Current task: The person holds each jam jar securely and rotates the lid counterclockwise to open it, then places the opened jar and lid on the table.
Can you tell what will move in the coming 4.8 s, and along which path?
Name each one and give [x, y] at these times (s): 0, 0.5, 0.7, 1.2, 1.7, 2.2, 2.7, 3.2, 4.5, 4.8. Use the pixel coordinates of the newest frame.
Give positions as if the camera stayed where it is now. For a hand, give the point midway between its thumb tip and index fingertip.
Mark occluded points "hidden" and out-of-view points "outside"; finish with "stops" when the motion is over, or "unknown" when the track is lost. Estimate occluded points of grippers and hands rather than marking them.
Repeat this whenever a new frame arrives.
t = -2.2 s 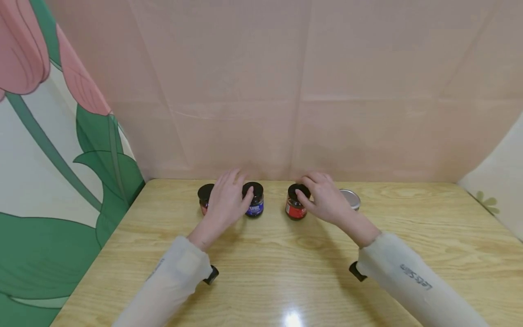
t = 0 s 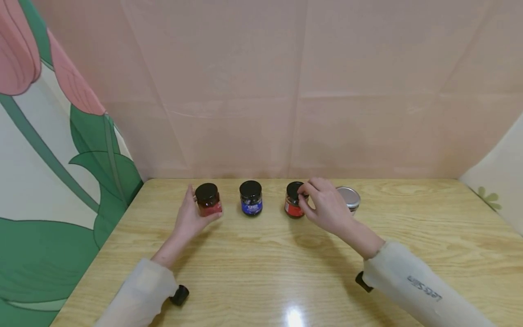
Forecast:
jam jar with pink label: [209, 201] [209, 201] [209, 201] [209, 200] [210, 206] [215, 207] [227, 214] [241, 223] [264, 230] [265, 231]
black lid of the pink-label jar: [207, 191] [206, 190] [207, 190] [206, 190] [207, 195] [212, 195] [226, 200] [246, 208] [276, 216] [278, 217]
left hand: [214, 198] [217, 205] [218, 205] [220, 204] [221, 209] [227, 210] [238, 221] [253, 230] [274, 234] [276, 234]
right hand: [310, 196] [310, 198] [311, 197] [311, 198] [313, 197] [313, 196] [314, 198] [308, 202] [291, 217] [293, 220]

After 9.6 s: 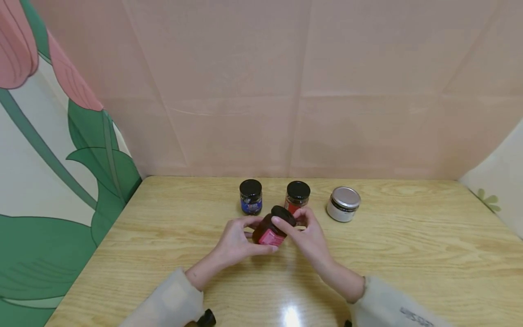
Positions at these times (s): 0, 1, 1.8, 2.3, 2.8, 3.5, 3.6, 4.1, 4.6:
right hand: [294, 219] [293, 215] [290, 216] [290, 217] [288, 215] [290, 213] [292, 211] [296, 210] [302, 210]

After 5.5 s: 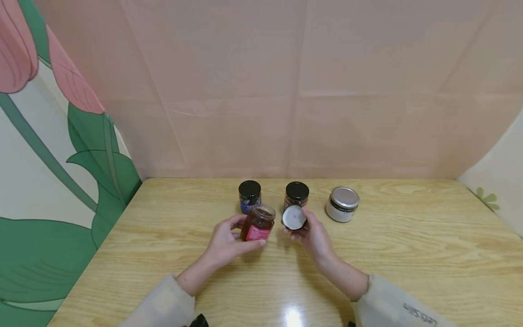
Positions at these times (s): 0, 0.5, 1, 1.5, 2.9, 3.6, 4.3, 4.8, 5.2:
jam jar with pink label: [258, 224] [250, 221] [243, 219] [235, 217] [220, 206] [218, 200] stops
black lid of the pink-label jar: [294, 218] [290, 220] [282, 222] [274, 226] [246, 234] [232, 236] [222, 237] [218, 237] [214, 237]
left hand: [268, 230] [261, 229] [254, 225] [246, 222] [230, 211] [228, 206] stops
right hand: [305, 211] [302, 216] [294, 220] [287, 219] [262, 231] [244, 234] [234, 236] stops

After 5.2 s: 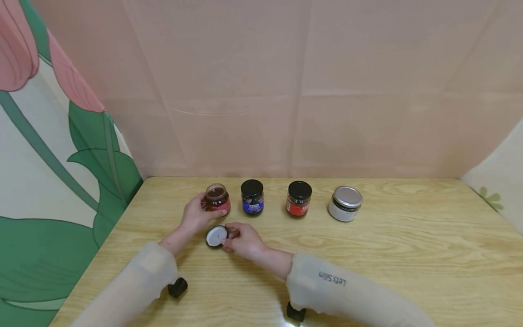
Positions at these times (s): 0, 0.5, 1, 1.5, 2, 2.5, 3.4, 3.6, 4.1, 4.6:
left hand: [228, 203] [226, 201] [221, 196] [228, 196] [243, 200] [253, 202] [260, 205] [259, 205] [263, 204] [266, 206]
right hand: [232, 235] [235, 234] [241, 234] [260, 224] [274, 218] [285, 214] [294, 214] [295, 214] stops

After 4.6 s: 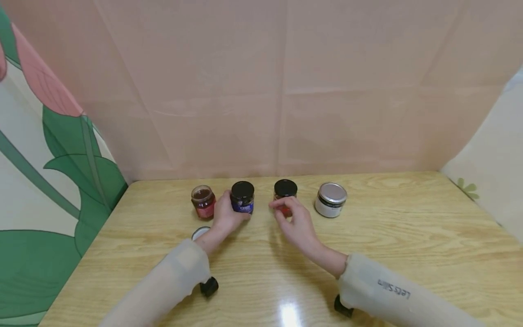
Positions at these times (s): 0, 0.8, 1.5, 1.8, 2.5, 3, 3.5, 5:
jam jar with blue label and black lid: [243, 199] [251, 206] [252, 214] [256, 216] [258, 219] stops
left hand: [253, 205] [258, 213] [259, 222] [264, 224] [267, 228] stops
right hand: [284, 210] [284, 204] [275, 204] [275, 203] [275, 208] stops

